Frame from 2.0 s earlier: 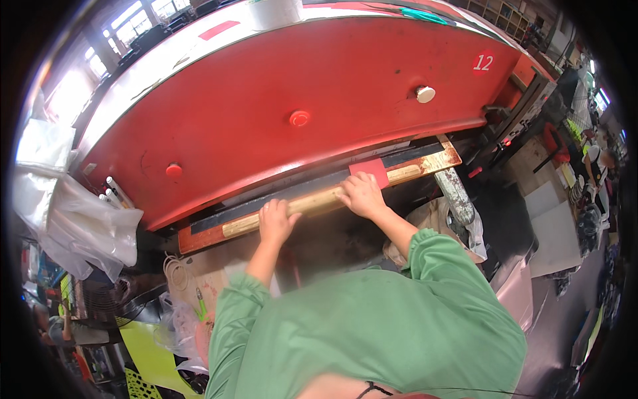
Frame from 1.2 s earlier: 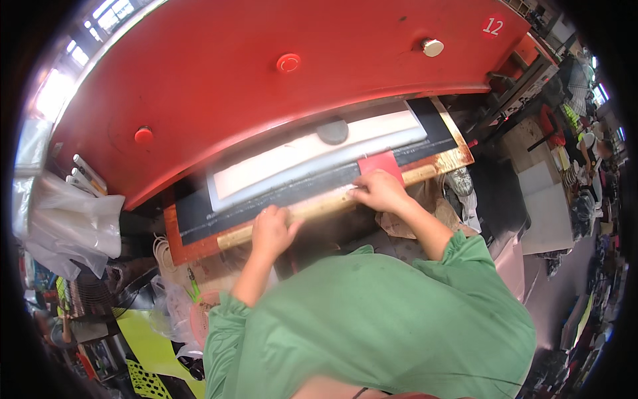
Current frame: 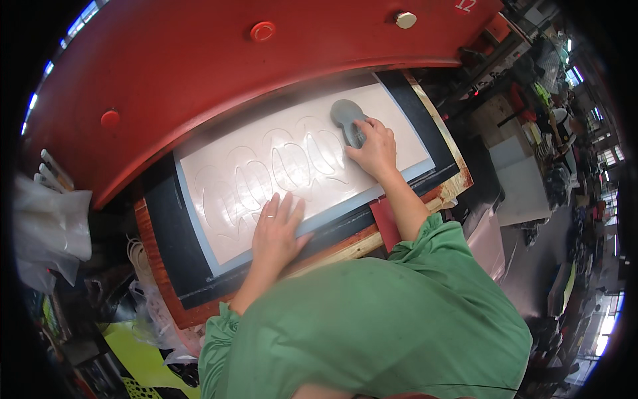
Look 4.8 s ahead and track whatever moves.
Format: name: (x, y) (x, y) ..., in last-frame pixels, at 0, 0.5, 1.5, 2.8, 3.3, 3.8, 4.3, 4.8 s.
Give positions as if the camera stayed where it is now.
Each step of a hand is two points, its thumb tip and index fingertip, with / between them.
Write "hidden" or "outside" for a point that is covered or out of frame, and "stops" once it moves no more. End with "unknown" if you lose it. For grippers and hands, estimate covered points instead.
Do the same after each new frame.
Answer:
sliding press tray with wooden handle: (302, 185) (307, 160) (289, 133) (312, 185) (312, 185) (312, 185) (308, 167) (292, 140)
gray sole-shaped cutting die: (354, 128) (352, 120) hidden (355, 134) (406, 134) (398, 136) (390, 111) (390, 111)
pale pink leather sheet: (294, 168) (299, 146) hidden (303, 165) stops
right hand: (351, 148)/(361, 123) (347, 214)/(352, 203) (315, 130)/(323, 122) (348, 159)/(359, 130) (398, 143)/(405, 124) (398, 156)/(410, 132) (376, 193)/(384, 176) (383, 41)/(384, 49)

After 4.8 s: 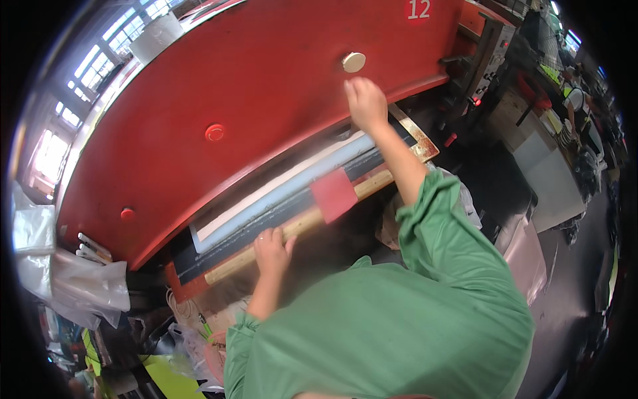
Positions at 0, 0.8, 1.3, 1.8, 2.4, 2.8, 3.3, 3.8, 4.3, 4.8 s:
sliding press tray with wooden handle: (297, 198) (294, 197) (299, 204) (313, 222) stops
gray sole-shaped cutting die: (367, 164) (367, 164) (367, 164) (365, 164) (419, 159) (426, 171) stops
pale pink leather sheet: (271, 185) (271, 185) (271, 185) (284, 233) (288, 241) (303, 230) (311, 225) (297, 233) (301, 224) (301, 213)
pale pink cutout strip: hidden hidden hidden hidden hidden hidden hidden (374, 206) (374, 194) (364, 158)
left hand: (294, 239)/(281, 230) (288, 226)/(274, 220) (301, 253)/(292, 253) (321, 257)/(321, 247) (317, 273)/(315, 267) (363, 242)/(368, 228) (368, 227)/(372, 215) (358, 199)/(362, 204) (304, 178)/(314, 185) (297, 174)/(307, 174)
right hand: (344, 90)/(350, 97) (333, 176)/(342, 173) (360, 176)/(367, 168) (364, 186)/(369, 156) (412, 168)/(418, 147) (408, 194)/(408, 183) (390, 208)/(381, 196) (374, 197)/(371, 186) (371, 178)/(368, 178) (338, 155)/(344, 151)

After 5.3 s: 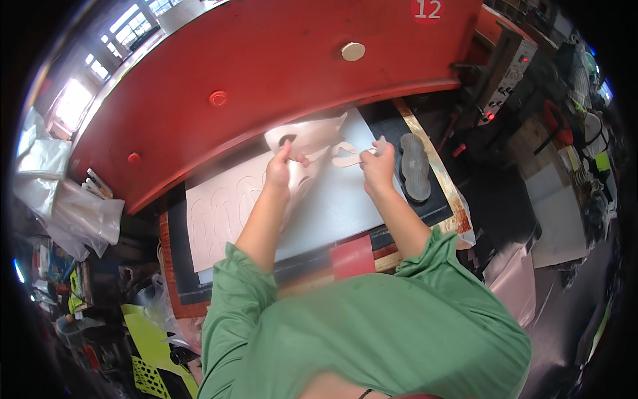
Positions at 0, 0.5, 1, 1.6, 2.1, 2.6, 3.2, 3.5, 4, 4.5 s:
pale pink leather sheet: (291, 176) (295, 179) (301, 178) (289, 174) (281, 174) (271, 169) stops
pale pink cutout strip: (349, 156) (334, 190) stops
pale pink cutout strip: hidden hidden (323, 156) (342, 152) (340, 174) stops
pale pink cutout strip: hidden hidden hidden hidden (300, 179) (322, 186) (297, 194) (314, 191) (341, 186) (341, 186)
left hand: (287, 141)/(304, 146) (293, 144)/(310, 147) (297, 146)/(318, 149) (275, 139)/(298, 137) (265, 135)/(291, 130) (255, 121)/(275, 120) (248, 128)/(271, 124) (253, 121)/(263, 127) (248, 123)/(268, 122) (244, 124)/(258, 126)
right hand: (357, 153)/(369, 141) (330, 152)/(332, 128) (331, 159)/(336, 153) (353, 149)/(363, 140) (302, 180)/(309, 161) (337, 181)/(346, 171) (309, 198)/(315, 197) (310, 201)/(311, 179) (281, 190)/(282, 170) (293, 191)/(298, 186)

